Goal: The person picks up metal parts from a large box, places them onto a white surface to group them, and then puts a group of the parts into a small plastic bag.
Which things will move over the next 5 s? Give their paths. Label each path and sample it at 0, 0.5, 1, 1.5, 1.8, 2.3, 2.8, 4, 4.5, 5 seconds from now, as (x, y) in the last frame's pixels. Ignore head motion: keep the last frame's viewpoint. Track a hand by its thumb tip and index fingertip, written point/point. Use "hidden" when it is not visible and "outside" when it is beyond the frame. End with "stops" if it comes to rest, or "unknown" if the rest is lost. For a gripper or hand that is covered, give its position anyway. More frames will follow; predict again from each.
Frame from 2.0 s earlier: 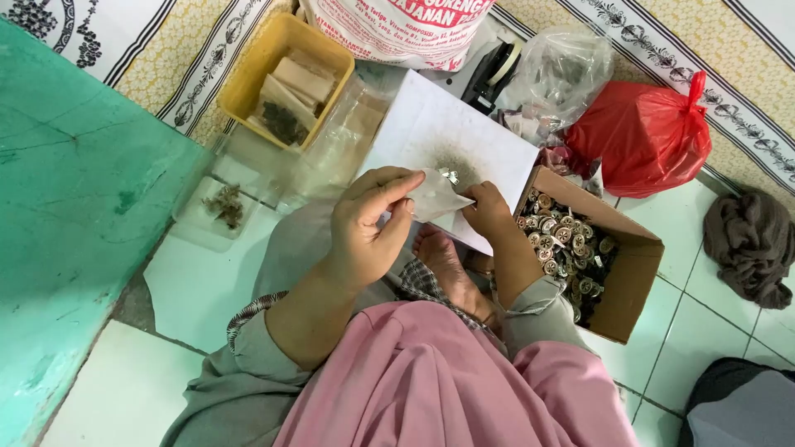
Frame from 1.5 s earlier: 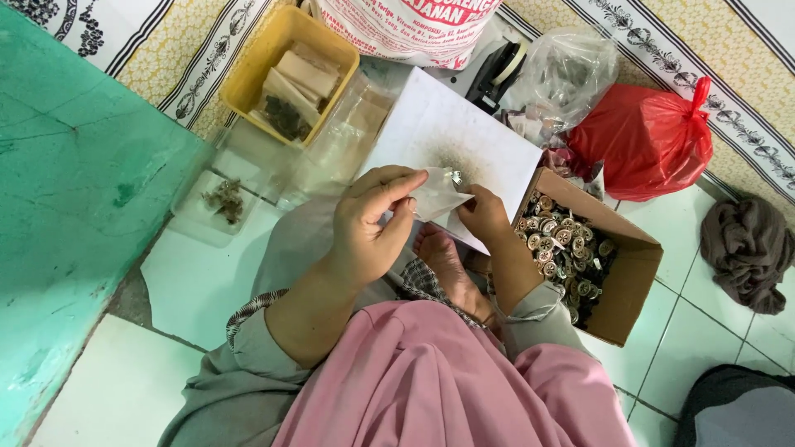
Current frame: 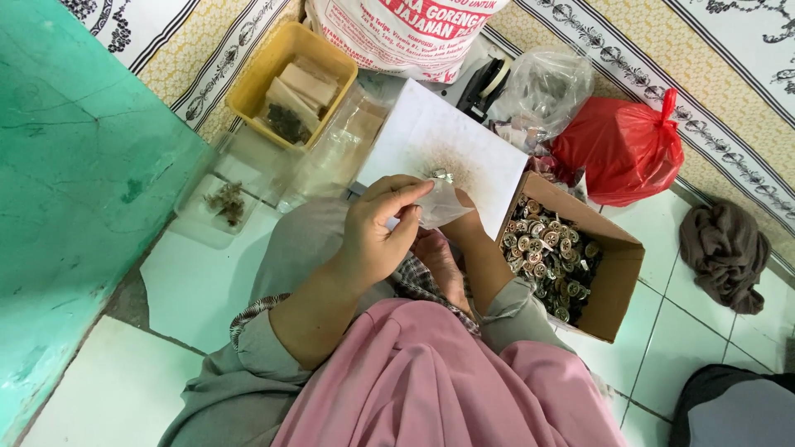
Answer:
small clear plastic bag: (441, 206) (461, 239) (489, 267) (457, 231) (426, 222) (421, 202) (433, 211) (482, 209) (450, 192) (437, 184)
small silver metal part: hidden hidden hidden hidden hidden (434, 182) (460, 177) hidden hidden hidden
left hand: (418, 206)/(435, 180) (443, 233)/(461, 214) (455, 269)/(485, 258) (426, 227)/(450, 209) (398, 216)/(417, 198) (395, 201)/(414, 181) (409, 207)/(432, 187) (447, 206)/(478, 189) (423, 188)/(446, 169) (411, 181)/(428, 159)
right hand: (441, 195)/(446, 190) (490, 235)/(490, 233) (553, 239)/(552, 229) (461, 198)/(463, 193) (440, 184)/(450, 171) (441, 182)/(443, 177) (466, 185)/(465, 179) (475, 198)/(476, 187) (448, 191)/(440, 182) (438, 186)/(439, 184)

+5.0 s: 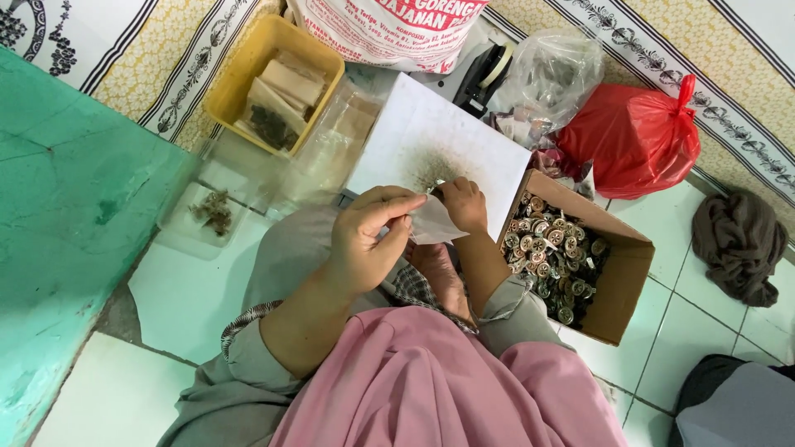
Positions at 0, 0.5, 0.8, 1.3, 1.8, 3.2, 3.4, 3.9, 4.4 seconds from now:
small clear plastic bag: (435, 222) (433, 225) (433, 226) (436, 223) (435, 222) (443, 264) (440, 268) (385, 221) (384, 214)
small silver metal part: (437, 191) (433, 191) (433, 193) (433, 190) (433, 189) (454, 247) hidden hidden hidden
pinch of small silver metal parts: hidden hidden hidden hidden hidden (450, 214) (450, 214) (450, 214) (427, 186)
left hand: (408, 218)/(425, 198) (411, 219)/(428, 200) (410, 220)/(428, 201) (414, 218)/(431, 199) (413, 217)/(430, 199) (430, 253)/(448, 236) (430, 256)/(449, 240) (354, 218)/(369, 195) (356, 212)/(369, 188)
right hand: (443, 191)/(444, 189) (442, 188)/(445, 196) (439, 191)/(447, 193) (439, 188)/(442, 194) (441, 189)/(446, 195) (464, 256)/(454, 251) (459, 257)/(448, 256) (455, 203)/(454, 198) (431, 193)/(430, 177)

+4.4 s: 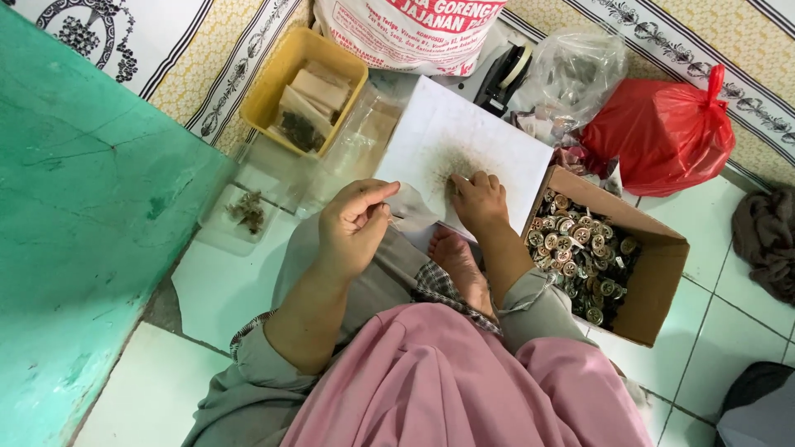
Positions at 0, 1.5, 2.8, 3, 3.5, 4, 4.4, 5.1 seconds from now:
small clear plastic bag: (411, 209) (424, 198) (430, 200) (433, 200) (433, 201) (434, 203) (433, 204) (440, 206)
pinch of small silver metal parts: (452, 185) (464, 184) (471, 183) (471, 185) (474, 183) (475, 185) (486, 187) (500, 192)
left hand: (385, 208)/(397, 185) (401, 197)/(416, 175) (404, 198)/(420, 176) (406, 199)/(422, 178) (409, 201)/(425, 180) (410, 200)/(427, 181) (412, 202)/(428, 182) (415, 205)/(432, 185)
right hand: (456, 195)/(455, 178) (463, 198)/(467, 182) (469, 197)/(476, 180) (468, 198)/(474, 185) (468, 197)/(479, 178) (470, 200)/(477, 185) (479, 194)/(481, 182) (492, 199)/(490, 185)

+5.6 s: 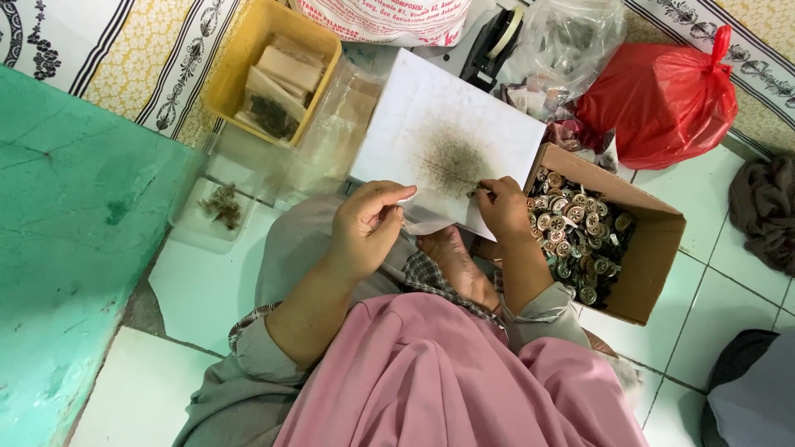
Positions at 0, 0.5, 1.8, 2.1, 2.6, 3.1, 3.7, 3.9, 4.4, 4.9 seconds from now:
small clear plastic bag: (429, 212) (428, 215) (479, 310) (537, 347) (593, 240) (511, 214) (508, 218) (504, 203) (509, 201) (508, 196)
left hand: (401, 210)/(418, 190) (401, 212)/(417, 192) (451, 295)/(479, 295) (517, 349)/(510, 332) (609, 197)/(611, 201) (451, 251)/(447, 252) (518, 215)/(522, 208) (510, 210)/(521, 187) (505, 207)/(522, 175) (513, 205)/(528, 172)
right hand: (480, 192)/(481, 184) (475, 194)/(478, 188) (491, 330)/(490, 326) (552, 369)/(556, 368) (622, 236)/(630, 238) (504, 264)/(502, 259) (492, 271)/(494, 259) (496, 269)/(500, 259) (516, 263)/(508, 259) (509, 261)/(502, 261)

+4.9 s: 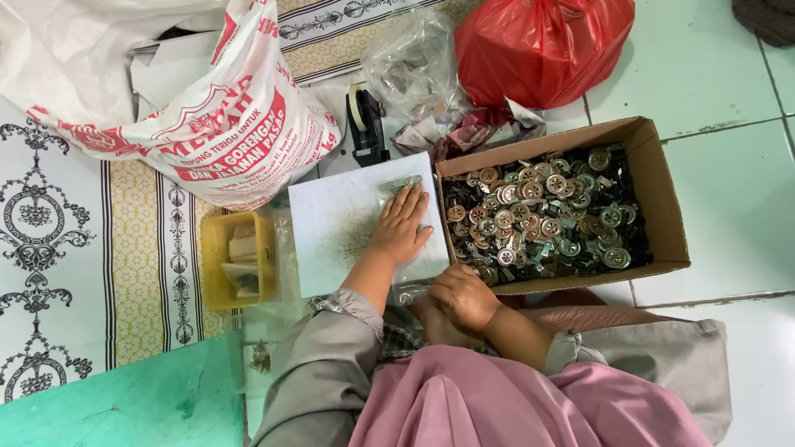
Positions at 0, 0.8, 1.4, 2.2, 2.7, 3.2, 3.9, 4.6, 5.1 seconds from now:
small clear plastic bag: (407, 233) (408, 235) (403, 236) (403, 231) (390, 239) (399, 236) (399, 242) (402, 250) (405, 246)
left hand: (431, 230)/(426, 194) (434, 238)/(435, 202) (424, 249)/(430, 217) (421, 244)/(427, 225) (400, 298)/(396, 291) (392, 280)/(385, 255) (405, 295)/(403, 285) (391, 292)/(392, 285) (393, 281)/(392, 282)
right hand: (433, 291)/(432, 292) (432, 297)/(415, 275) (430, 295)/(414, 278) (434, 283)/(426, 271) (430, 274)/(425, 266) (432, 265)/(433, 251) (428, 274)/(423, 266) (434, 278)/(432, 270) (434, 270)/(439, 254)

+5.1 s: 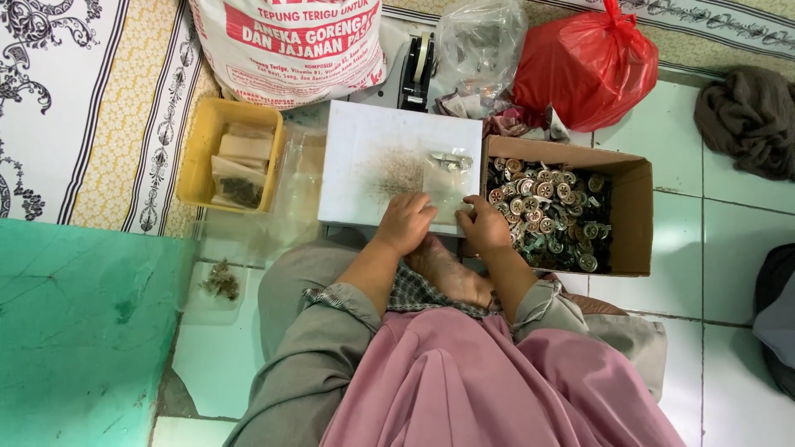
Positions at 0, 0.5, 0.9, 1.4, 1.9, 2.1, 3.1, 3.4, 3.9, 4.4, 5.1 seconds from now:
left hand: (434, 211)/(432, 212) (432, 217)/(430, 219) (431, 219)/(429, 212) (430, 210)/(431, 198) (450, 231)/(456, 210) (444, 242)/(450, 207) (444, 245)/(449, 212) (441, 241)/(450, 207) (439, 239)/(450, 204) (434, 232)/(451, 204) (438, 245)/(446, 204)
right hand: (460, 216)/(466, 203) (446, 230)/(448, 216) (455, 221)/(454, 210) (456, 215)/(458, 204) (459, 211)/(464, 203) (459, 210)/(463, 203) (457, 212)/(453, 199) (442, 241)/(457, 201) stops

